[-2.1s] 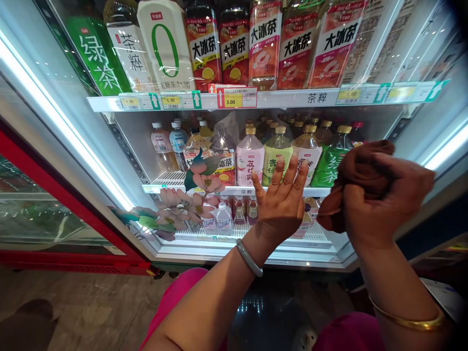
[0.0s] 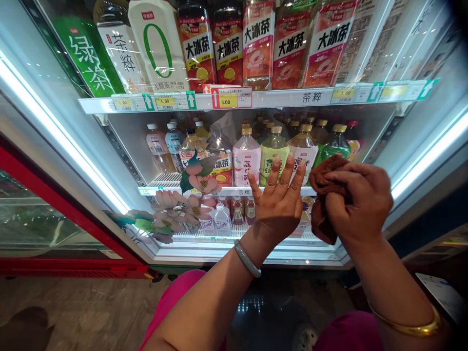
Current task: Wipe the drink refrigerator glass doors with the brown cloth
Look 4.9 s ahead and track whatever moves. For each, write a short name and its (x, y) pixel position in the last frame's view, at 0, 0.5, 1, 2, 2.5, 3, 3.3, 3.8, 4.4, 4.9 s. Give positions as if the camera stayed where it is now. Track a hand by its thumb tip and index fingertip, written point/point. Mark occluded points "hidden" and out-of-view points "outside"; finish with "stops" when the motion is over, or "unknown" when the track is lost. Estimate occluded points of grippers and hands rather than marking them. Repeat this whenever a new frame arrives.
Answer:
brown cloth: (327, 190) (319, 194) (300, 192) (267, 191) (259, 178) (242, 157) (212, 159) (186, 133) (134, 78) outside
left hand: (294, 193)/(303, 163) (295, 192)/(300, 163) (283, 190)/(284, 158) (248, 194)/(244, 165) (237, 189)/(232, 160) (214, 179)/(204, 147) (194, 175)/(183, 139) (166, 157)/(143, 105) (125, 104)/(73, 11) (81, 24)/outside
right hand: (333, 188)/(327, 175) (321, 192)/(316, 179) (303, 193)/(297, 181) (268, 193)/(264, 183) (258, 184)/(254, 172) (247, 159)/(237, 145) (213, 165)/(202, 154) (185, 165)/(166, 137) (126, 82)/(92, 55) outside

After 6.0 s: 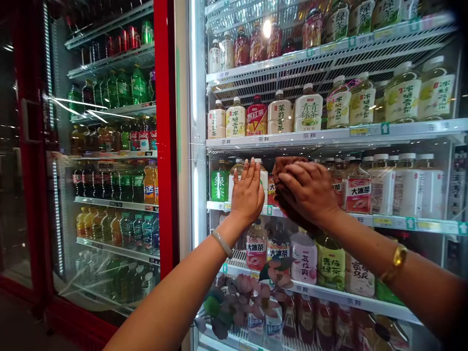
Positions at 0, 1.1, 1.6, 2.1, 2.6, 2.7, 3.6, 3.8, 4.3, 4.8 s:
brown cloth: (290, 189) (327, 197) (343, 199) (355, 203) (367, 203) (367, 192) (403, 199) (413, 181) (420, 183) (447, 194)
left hand: (259, 185)/(260, 162) (299, 189)/(303, 163) (307, 188)/(312, 160) (327, 192)/(330, 162) (339, 192)/(341, 163) (342, 190)/(345, 160) (374, 193)/(375, 163) (382, 190)/(383, 158) (393, 194)/(390, 162) (417, 198)/(416, 164)
right hand: (280, 186)/(279, 176) (319, 194)/(317, 184) (337, 195)/(336, 184) (346, 197)/(347, 184) (358, 197)/(359, 183) (358, 189)/(358, 177) (391, 197)/(397, 180) (402, 180)/(408, 164) (410, 184)/(415, 167) (431, 193)/(439, 175)

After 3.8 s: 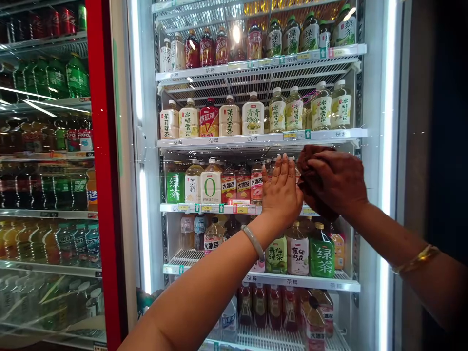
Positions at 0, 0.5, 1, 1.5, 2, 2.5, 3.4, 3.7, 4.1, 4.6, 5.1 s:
brown cloth: (313, 178) (317, 180) (334, 188) (352, 190) (354, 191) (343, 194) (338, 198) (318, 177) (302, 200) (290, 197) (291, 201)
left hand: (295, 187)/(294, 160) (303, 189)/(301, 163) (317, 192)/(316, 165) (336, 191)/(333, 164) (339, 191)/(337, 163) (327, 193)/(326, 166) (304, 196)/(302, 167) (295, 193)/(293, 165) (286, 189)/(282, 166) (273, 188)/(269, 164) (268, 188)/(265, 165)
right hand: (308, 178)/(310, 165) (313, 181)/(314, 167) (327, 187)/(329, 173) (342, 190)/(342, 175) (345, 189)/(347, 173) (334, 192)/(336, 177) (328, 196)/(339, 178) (313, 181)/(315, 163) (298, 199)/(296, 186) (287, 197)/(286, 183) (286, 198)/(288, 183)

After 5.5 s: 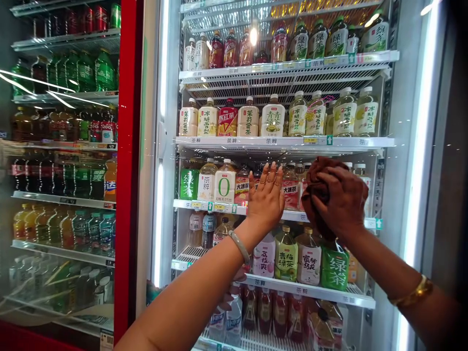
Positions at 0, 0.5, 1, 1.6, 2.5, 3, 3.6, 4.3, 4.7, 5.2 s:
brown cloth: (320, 190) (313, 180) (295, 181) (286, 182) (253, 177) (244, 180) (239, 166) (235, 163) (209, 158) (208, 169)
left hand: (283, 191)/(282, 168) (272, 190)/(272, 165) (266, 188)/(266, 166) (251, 186)/(252, 165) (235, 186)/(234, 164) (231, 187)/(230, 163) (229, 185)/(222, 159) (235, 191)/(226, 162) (217, 172)/(213, 148) (218, 175)/(215, 164)
right hand: (308, 191)/(316, 175) (304, 182)/(309, 165) (290, 182)/(292, 167) (279, 183)/(281, 167) (248, 178)/(244, 167) (240, 177)/(236, 167) (234, 166)/(233, 152) (230, 180)/(230, 159) (213, 170)/(213, 148) (222, 177)/(217, 158)

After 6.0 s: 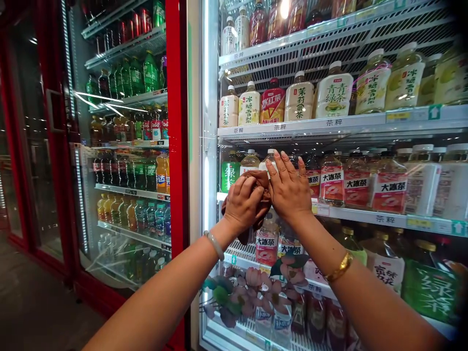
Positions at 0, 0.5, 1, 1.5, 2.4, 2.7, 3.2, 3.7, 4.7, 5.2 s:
brown cloth: (254, 195) (250, 196) (251, 201) (256, 201) (281, 184) (283, 181) (288, 198) (309, 207) (338, 218) (309, 245)
left hand: (263, 197)/(261, 186) (257, 192)/(255, 182) (256, 195)/(255, 186) (260, 197)/(259, 188) (290, 177)/(286, 168) (293, 177)/(290, 167) (303, 193)/(301, 183) (324, 206)/(319, 196) (346, 213)/(343, 203) (309, 240)/(307, 235)
right hand: (269, 181)/(266, 161) (271, 180)/(265, 161) (270, 181)/(265, 160) (268, 182)/(266, 162) (301, 176)/(295, 154) (307, 174)/(303, 149) (312, 174)/(309, 149) (338, 179)/(340, 154) (353, 201)/(361, 174) (363, 250)/(371, 229)

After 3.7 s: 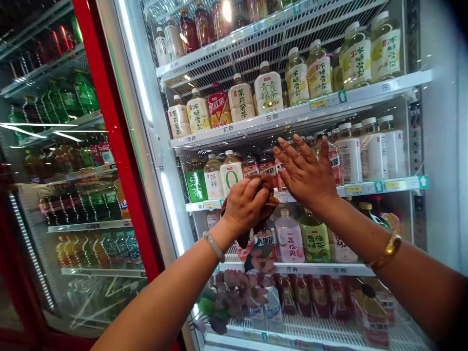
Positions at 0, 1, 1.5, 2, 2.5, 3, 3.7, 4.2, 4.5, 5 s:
brown cloth: (260, 202) (284, 206) (267, 237) (267, 240) (275, 242) (274, 243) (322, 259) (331, 256) (338, 254) (349, 257)
left hand: (271, 198)/(266, 190) (290, 199)/(286, 191) (267, 232)/(264, 228) (265, 236)/(261, 233) (277, 239)/(270, 238) (310, 250)/(298, 240) (344, 288)/(331, 258) unknown
right hand: (278, 171)/(272, 149) (294, 188)/(290, 164) (312, 228)/(311, 209) (313, 236)/(313, 216) (317, 241)/(315, 223) (322, 244)/(313, 226) (333, 242)/(323, 225) (343, 241)/(332, 224) (358, 240)/(344, 222) (366, 243)/(372, 225)

